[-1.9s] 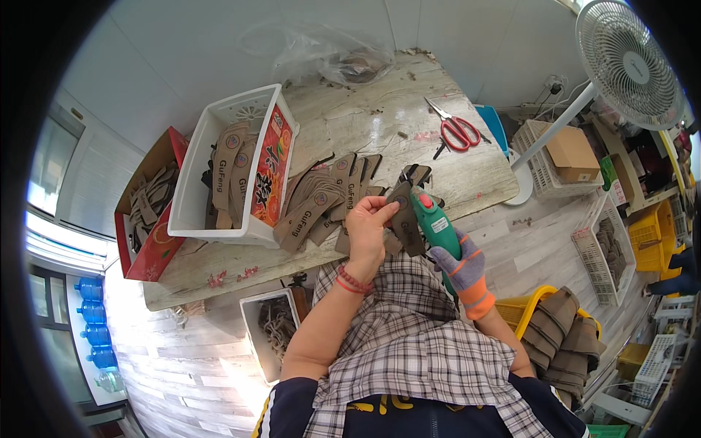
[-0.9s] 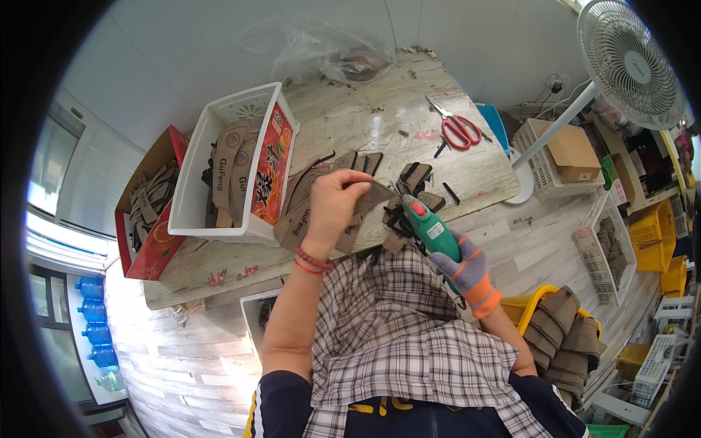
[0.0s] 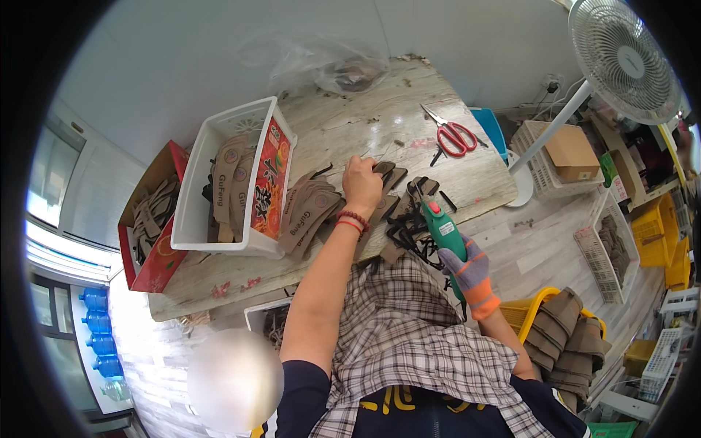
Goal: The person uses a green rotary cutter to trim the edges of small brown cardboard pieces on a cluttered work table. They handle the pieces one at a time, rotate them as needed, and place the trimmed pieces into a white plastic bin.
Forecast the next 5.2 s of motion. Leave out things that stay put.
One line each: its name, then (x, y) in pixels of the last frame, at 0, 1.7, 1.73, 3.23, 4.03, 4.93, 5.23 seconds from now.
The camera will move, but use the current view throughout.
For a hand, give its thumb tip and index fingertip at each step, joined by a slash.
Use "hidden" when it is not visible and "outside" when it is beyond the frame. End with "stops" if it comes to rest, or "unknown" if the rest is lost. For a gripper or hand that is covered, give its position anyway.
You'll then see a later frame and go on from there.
brown GuFeng piece: (381, 175) (406, 217) (403, 218) (310, 229) stops
brown GuFeng piece: hidden hidden hidden (374, 179) (378, 192) (404, 216) (400, 220)
left hand: (376, 172)/(371, 166) (401, 198)/(403, 196) (400, 197)/(401, 195) (377, 186)/(368, 173) (370, 170)/(366, 167) (393, 196)/(391, 195) (393, 199)/(390, 197)

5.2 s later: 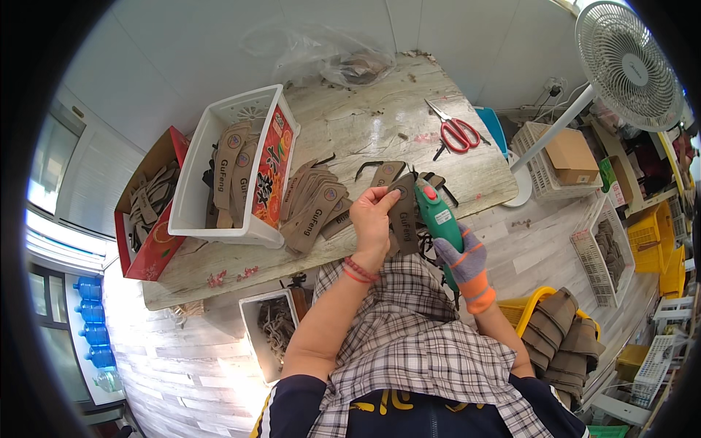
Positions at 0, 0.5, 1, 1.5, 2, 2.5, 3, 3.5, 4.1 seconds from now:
brown GuFeng piece: (403, 211) (385, 190) (378, 188) (306, 208) (316, 210) stops
brown GuFeng piece: (383, 180) (383, 180) (383, 180) (383, 180) (388, 153) (404, 176) (413, 195) (395, 200) (382, 188)
left hand: (396, 191)/(392, 189) (381, 178)/(381, 174) (378, 181)/(380, 173) (344, 182)/(336, 178) (386, 160)/(381, 153) (392, 164)/(392, 163) (404, 186)/(406, 184) (390, 185)/(393, 185) (376, 179)/(375, 179)

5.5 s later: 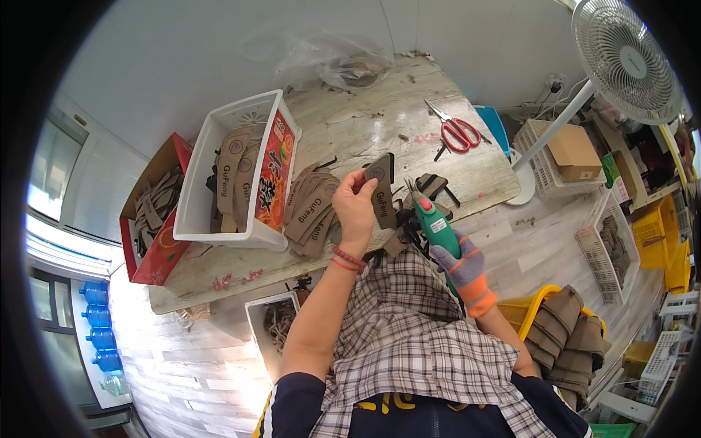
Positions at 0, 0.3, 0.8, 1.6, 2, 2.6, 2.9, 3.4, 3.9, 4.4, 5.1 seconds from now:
brown GuFeng piece: (381, 194) (393, 190) (404, 196) (384, 196) (375, 196) (308, 206) stops
brown GuFeng piece: hidden hidden hidden hidden hidden (378, 199) (384, 189) (389, 185) (403, 195) (406, 219) (376, 195)
left hand: (375, 180)/(372, 175) (379, 177)/(380, 174) (395, 190)/(396, 188) (380, 187)/(383, 183) (369, 184)/(371, 176) (373, 200)/(366, 188) (382, 195)/(374, 191) (373, 174)/(370, 170) (389, 184)/(386, 183) (393, 199)/(391, 195) (371, 185)/(375, 178)

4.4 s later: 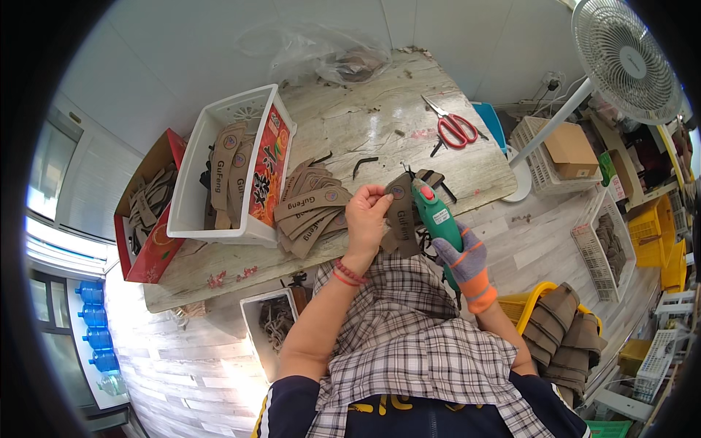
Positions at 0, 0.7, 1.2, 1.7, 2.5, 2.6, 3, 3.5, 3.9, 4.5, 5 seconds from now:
green electric cutter: (438, 218) (436, 225) (427, 229) (468, 220) (440, 216) (434, 216) (435, 216) (439, 213) (443, 215) (445, 220) (453, 221)
brown GuFeng piece: (402, 215) (372, 191) (364, 196) (305, 199) (305, 199) (305, 199) (305, 199) (305, 199) (305, 199) (305, 199) hidden
brown GuFeng piece: hidden hidden hidden hidden (387, 176) (391, 175) (400, 180) (409, 199) (397, 202) (385, 185) (310, 192)
left hand: (389, 195)/(387, 190) (367, 181)/(371, 173) (364, 187)/(364, 172) (377, 183)/(371, 177) (376, 159)/(376, 155) (376, 161)/(374, 157) (387, 168)/(382, 166) (403, 185)/(402, 183) (394, 185)/(395, 180) (381, 182)/(385, 176) (331, 182)/(332, 169)
right hand: (436, 240)/(442, 226) (436, 251)/(443, 228) (429, 254)/(435, 231) (462, 241)/(468, 230) (434, 240)/(444, 224) (429, 241)/(439, 224) (429, 242)/(439, 226) (433, 237)/(442, 223) (440, 239)/(447, 222) (443, 243)/(449, 224) (450, 245)/(457, 229)

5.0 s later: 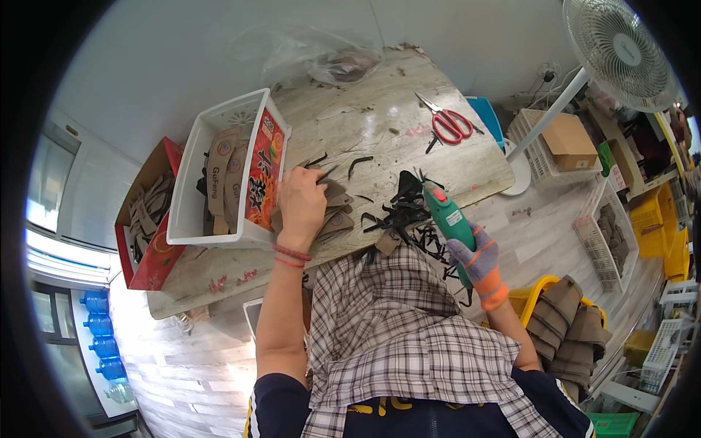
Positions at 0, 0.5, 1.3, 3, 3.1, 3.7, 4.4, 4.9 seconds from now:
green electric cutter: (450, 218) (471, 218) (465, 219) (441, 225) (441, 225) (447, 230) (455, 220) (438, 233)
brown GuFeng piece: hidden (425, 206) (411, 193) (386, 210) (386, 210) (306, 200) (298, 206) (298, 206)
brown GuFeng piece: hidden hidden hidden hidden hidden (398, 211) (402, 185) (397, 194)
left hand: (326, 184)/(327, 171) (415, 210)/(413, 193) (405, 202)/(404, 192) (386, 195)/(392, 192) (385, 194)/(391, 192) (332, 184)/(330, 178) (401, 191)/(396, 183) (384, 182)/(383, 180)
right hand: (448, 242)/(454, 226) (466, 239)/(472, 227) (459, 240)/(466, 227) (438, 250)/(447, 233) (438, 250)/(446, 233) (444, 252)/(450, 235) (452, 242)/(459, 231) (434, 256)/(443, 239)

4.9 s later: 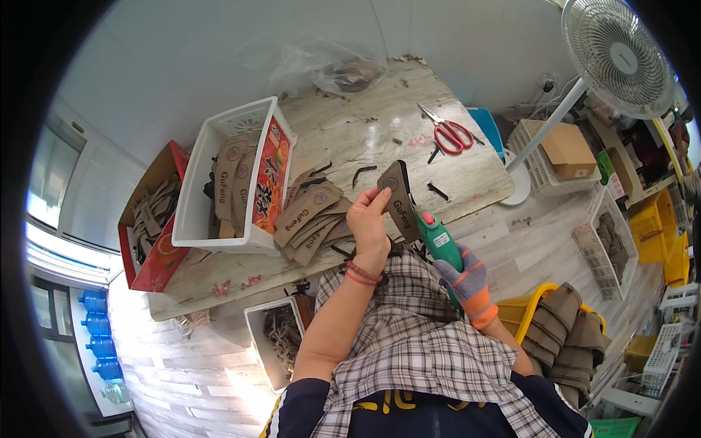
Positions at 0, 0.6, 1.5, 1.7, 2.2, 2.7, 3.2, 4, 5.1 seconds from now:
green electric cutter: (439, 241) (443, 235) (448, 235) (447, 235) (443, 241) (443, 206) (419, 167) stops
brown GuFeng piece: (400, 203) (414, 213) (389, 215) (385, 209) (378, 204) (306, 205) hidden hidden hidden
stack of brown GuFeng pieces: (313, 219) (313, 219) (313, 219) (313, 219) (313, 219) (313, 219) (310, 210) (224, 135) (208, 197)
left hand: (387, 190)/(386, 188) (405, 207)/(403, 207) (387, 200)/(388, 196) (382, 198)/(384, 194) (376, 197)/(377, 191) (331, 223)/(296, 186) (315, 236)/(307, 190) (253, 171)/(212, 121) (317, 221)/(316, 203)
right hand: (435, 263)/(444, 246) (439, 257)/(446, 244) (445, 258)/(453, 242) (444, 260)/(452, 242) (444, 265)/(449, 243) (438, 226)/(455, 207) (424, 189)/(434, 159) stops

